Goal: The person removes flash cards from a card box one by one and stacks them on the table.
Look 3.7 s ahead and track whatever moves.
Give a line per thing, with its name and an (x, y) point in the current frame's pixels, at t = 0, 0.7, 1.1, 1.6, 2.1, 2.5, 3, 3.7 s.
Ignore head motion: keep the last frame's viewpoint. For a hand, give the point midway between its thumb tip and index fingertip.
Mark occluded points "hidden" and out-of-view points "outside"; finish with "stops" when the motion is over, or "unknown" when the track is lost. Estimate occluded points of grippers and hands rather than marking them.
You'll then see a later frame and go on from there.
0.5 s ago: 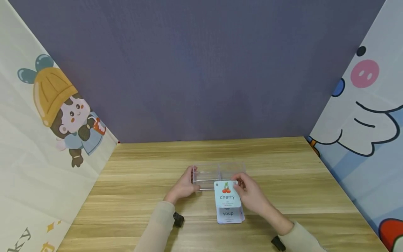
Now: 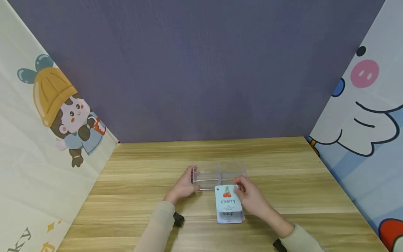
light blue cherry flash card: (228, 198) (228, 203) (228, 206) (228, 208) stops
right hand: (235, 190) (234, 194) (234, 197) (233, 198) (234, 201) (235, 202) (235, 203) (238, 199)

